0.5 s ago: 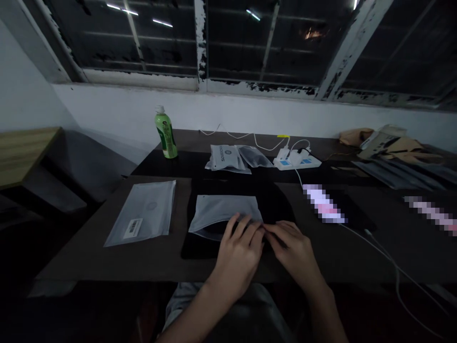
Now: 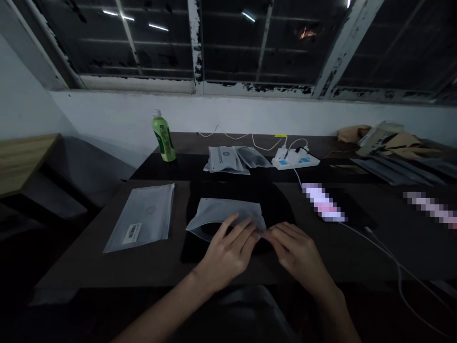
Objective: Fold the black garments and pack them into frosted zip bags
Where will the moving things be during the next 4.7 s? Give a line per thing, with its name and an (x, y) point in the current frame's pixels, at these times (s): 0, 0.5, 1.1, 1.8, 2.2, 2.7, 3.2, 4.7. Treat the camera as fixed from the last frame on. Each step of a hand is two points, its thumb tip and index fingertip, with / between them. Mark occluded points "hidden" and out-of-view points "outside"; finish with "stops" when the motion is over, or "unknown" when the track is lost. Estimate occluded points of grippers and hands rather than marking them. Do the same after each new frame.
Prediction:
frosted zip bag with black garment inside: (226, 217) (243, 214) (206, 162) (195, 163) stops
black garment: (271, 210) (271, 210) (271, 210) (228, 225) (231, 223) (231, 233) (239, 235) (228, 244)
left hand: (253, 240)/(259, 235) (202, 229)/(207, 226) (196, 238)/(195, 227) (196, 199)/(200, 193) (192, 184)/(194, 187) (176, 234)/(177, 233) (226, 247)/(227, 224) (192, 228)/(198, 223)
right hand: (271, 234)/(268, 244) (281, 227)/(279, 223) (231, 166)/(232, 175) (261, 185)/(255, 180) (267, 184)/(266, 184) (296, 218)/(292, 217) (265, 221)/(256, 211) (261, 216)/(262, 219)

